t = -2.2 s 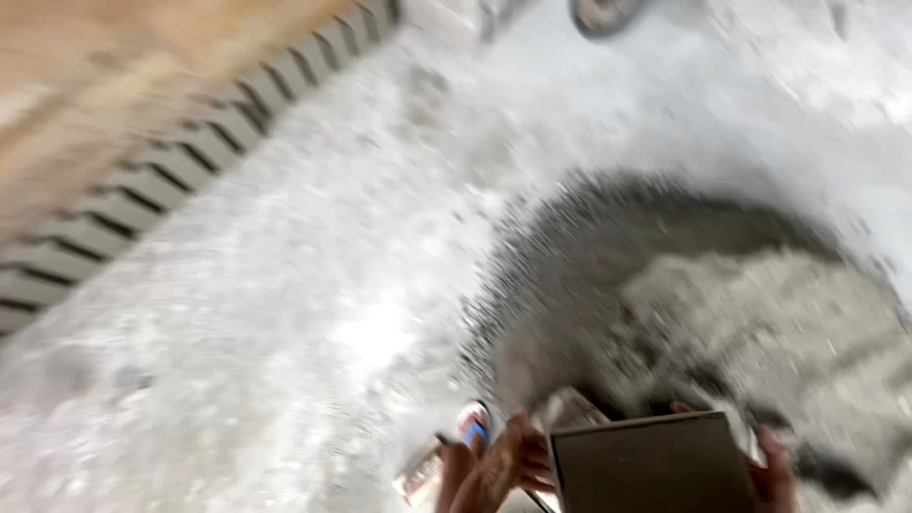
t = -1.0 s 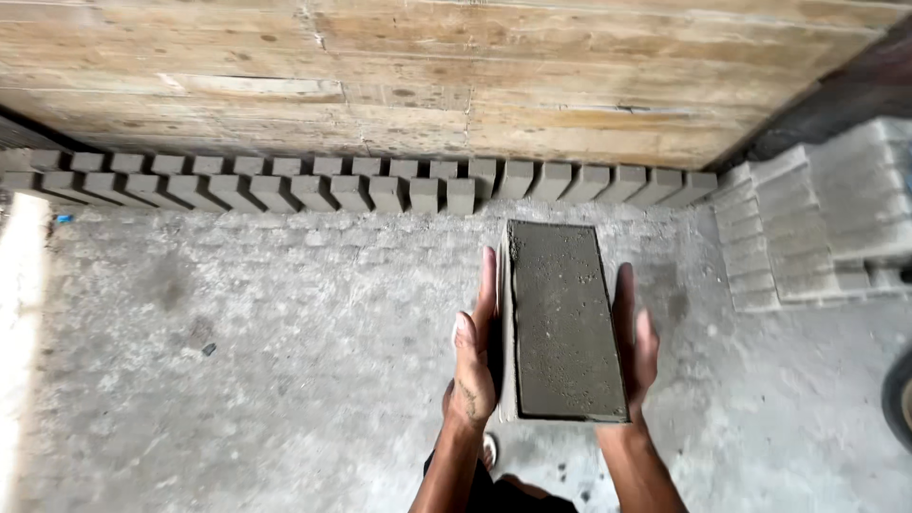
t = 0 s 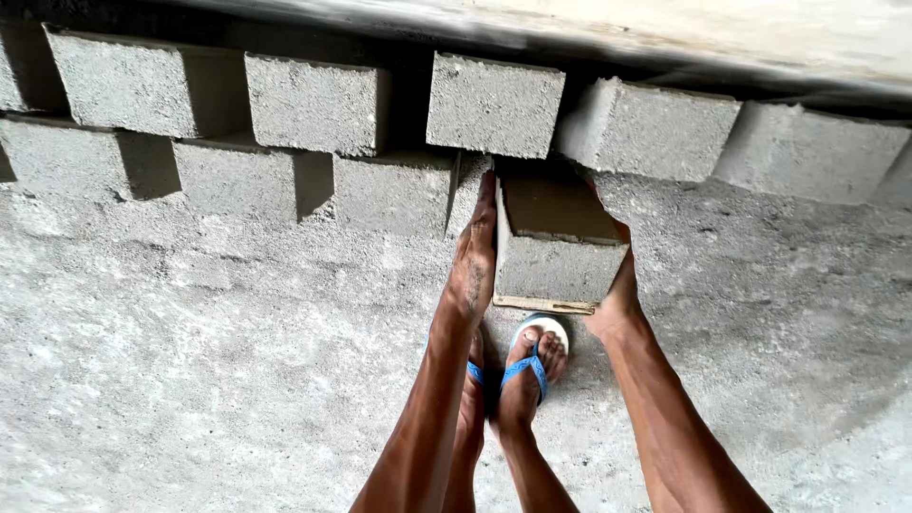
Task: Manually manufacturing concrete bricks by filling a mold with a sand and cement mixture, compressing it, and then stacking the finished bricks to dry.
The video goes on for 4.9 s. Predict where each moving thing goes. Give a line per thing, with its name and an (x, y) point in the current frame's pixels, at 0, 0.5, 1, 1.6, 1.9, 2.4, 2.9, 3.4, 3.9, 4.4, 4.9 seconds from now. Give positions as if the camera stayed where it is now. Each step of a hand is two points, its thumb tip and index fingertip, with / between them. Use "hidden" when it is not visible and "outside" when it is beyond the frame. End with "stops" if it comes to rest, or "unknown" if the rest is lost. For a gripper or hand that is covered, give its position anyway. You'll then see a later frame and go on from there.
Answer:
fresh concrete brick: (559, 235) (556, 223) (567, 215) hidden hidden hidden hidden hidden hidden hidden hidden
black rectangular base plate: (544, 304) (544, 272) (551, 269) hidden hidden outside outside outside outside outside outside
left hand: (487, 212)/(492, 175) (496, 192)/(498, 157) (503, 245)/(485, 219) unknown
right hand: (622, 205)/(581, 206) (619, 191)/(585, 190) (595, 248)/(575, 238) unknown

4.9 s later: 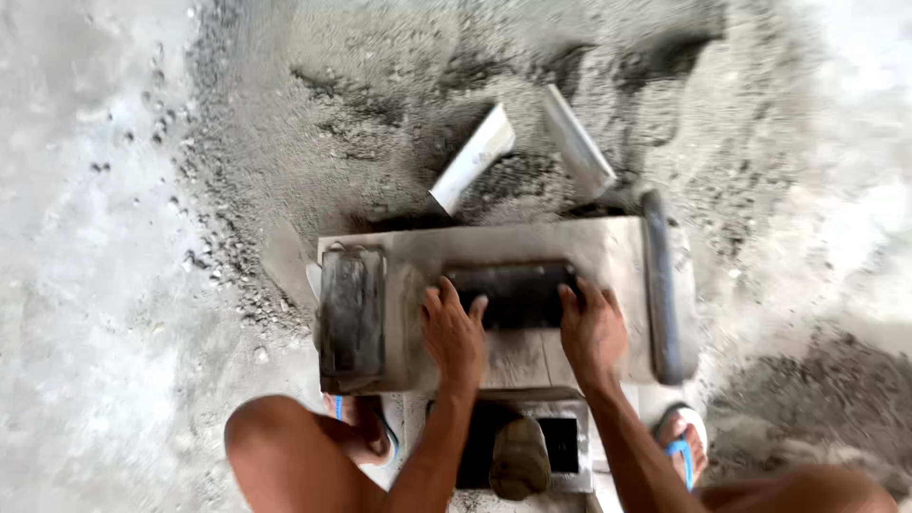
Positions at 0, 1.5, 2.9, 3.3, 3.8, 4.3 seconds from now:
metal brick mold with handles: (524, 445) (539, 469) hidden (527, 294) stops
metal scraper plate: (473, 157) (473, 157) (314, 120) (395, 113) (431, 160) (450, 114)
metal scraper plate: (577, 143) (577, 143) (644, 73) (545, 91) (558, 146) (603, 112)
left hand: (480, 293)/(441, 281) (382, 407)/(390, 441) (331, 137)/(326, 149) (390, 150)/(390, 165) (434, 192)/(438, 202) (452, 153)/(452, 161)
right hand: (567, 282)/(584, 278) (692, 407)/(667, 434) (639, 90)/(651, 101) (557, 118)/(563, 125) (564, 163)/(566, 172) (601, 143)/(605, 143)

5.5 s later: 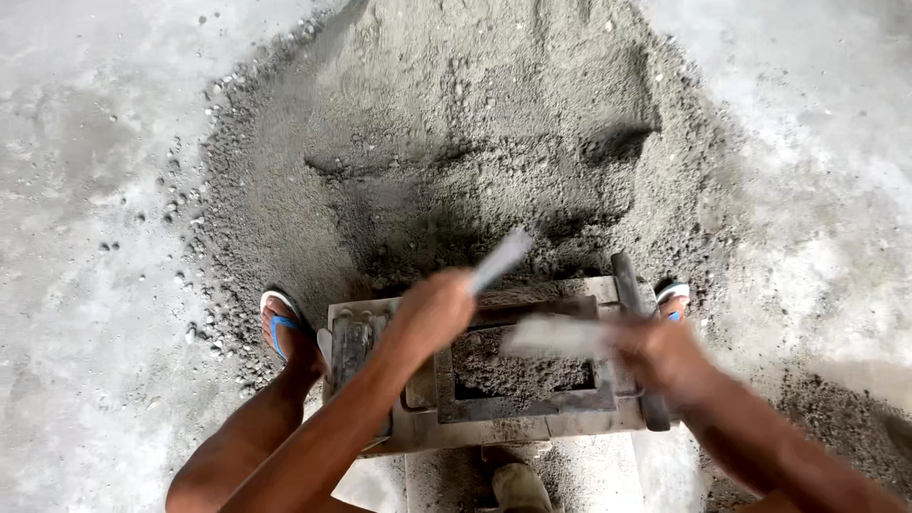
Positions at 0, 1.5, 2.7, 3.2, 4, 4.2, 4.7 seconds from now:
metal scraper plate: (494, 264) (478, 304) (479, 322) (535, 347) (430, 281) (468, 293) (490, 309)
metal scraper plate: (563, 336) (543, 299) (578, 315) (522, 382) (518, 274) (513, 327) (592, 344)
left hand: (462, 303)/(477, 286) (456, 345)/(454, 317) (492, 385)/(473, 357) (493, 358)/(517, 330) (442, 327)/(425, 304) (463, 349)/(447, 308) (476, 358)/(475, 320)
right hand: (613, 338)/(601, 334) (597, 324)/(585, 328) (586, 375)/(562, 338) (571, 385)/(563, 382) (536, 280)/(523, 267) (568, 332)/(543, 320) (621, 384)/(598, 358)

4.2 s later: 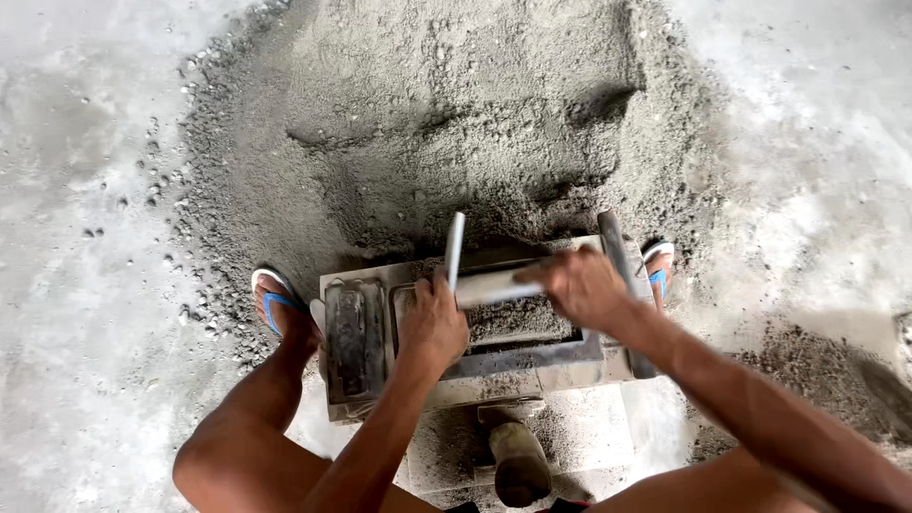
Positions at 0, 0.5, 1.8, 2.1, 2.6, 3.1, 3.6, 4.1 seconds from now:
metal scraper plate: (455, 252) (477, 267) (458, 191) stops
metal scraper plate: (502, 286) (578, 297) (539, 173) (548, 181) stops
wooden tamper block: hidden hidden hidden (323, 487) (323, 487) (308, 503) (285, 372) (538, 304)
left hand: (452, 306)/(435, 268) (465, 315)/(463, 279) (431, 212)/(423, 210) (412, 284)/(417, 302) (205, 425)/(192, 412) (328, 494)/(297, 488) (305, 376)/(282, 337) (576, 324)/(552, 283)
right hand: (554, 286)/(529, 277) (605, 331)/(582, 307) (554, 204)/(561, 168) (617, 276)/(615, 282) (266, 326)/(287, 331) outside/(226, 512) (558, 272)/(551, 265) (618, 292)/(637, 280)

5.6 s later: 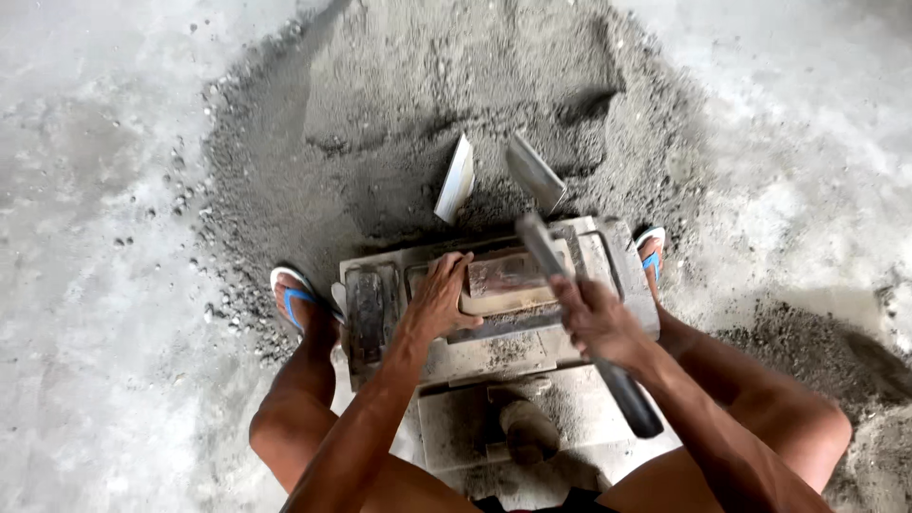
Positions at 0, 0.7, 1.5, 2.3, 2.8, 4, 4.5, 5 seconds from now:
wooden tamper block: (506, 279) (497, 284) (491, 303) (502, 295) (503, 296) (321, 472) stops
metal pipe: (589, 325) (555, 333) (549, 317) (568, 364) (572, 260) hidden (593, 255) (593, 255)
left hand: (485, 323)/(469, 255) (472, 331)/(463, 263) (475, 339)/(461, 272) (502, 318)/(481, 253) (524, 308)/(511, 273) (270, 402)/(235, 394) (507, 324)/(470, 289) (715, 234)/(703, 214)
right hand: (558, 286)/(557, 297) (540, 289)/(535, 313) (534, 304)/(535, 320) (545, 311)/(538, 347) (573, 293)/(557, 272) (286, 403)/(264, 380) (505, 270)/(495, 239) outside/(911, 376)

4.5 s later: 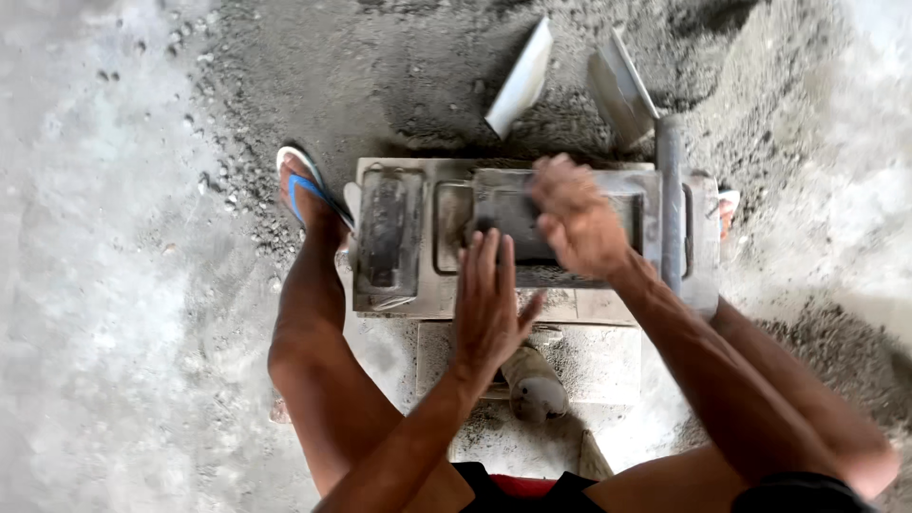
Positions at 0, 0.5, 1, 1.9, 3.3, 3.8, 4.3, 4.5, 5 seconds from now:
wide metal scoop plate: outside outside outside outside (563, 244) (716, 196) outside (644, 491) outside
left hand: (547, 292)/(509, 238) (841, 234)/(836, 205) outside outside (446, 203)/(456, 162) (556, 208)/(574, 169) outside outside outside
right hand: (557, 223)/(554, 180) outside outside outside (543, 252)/(592, 216) (688, 215)/(724, 198) outside (640, 489)/(630, 495) outside

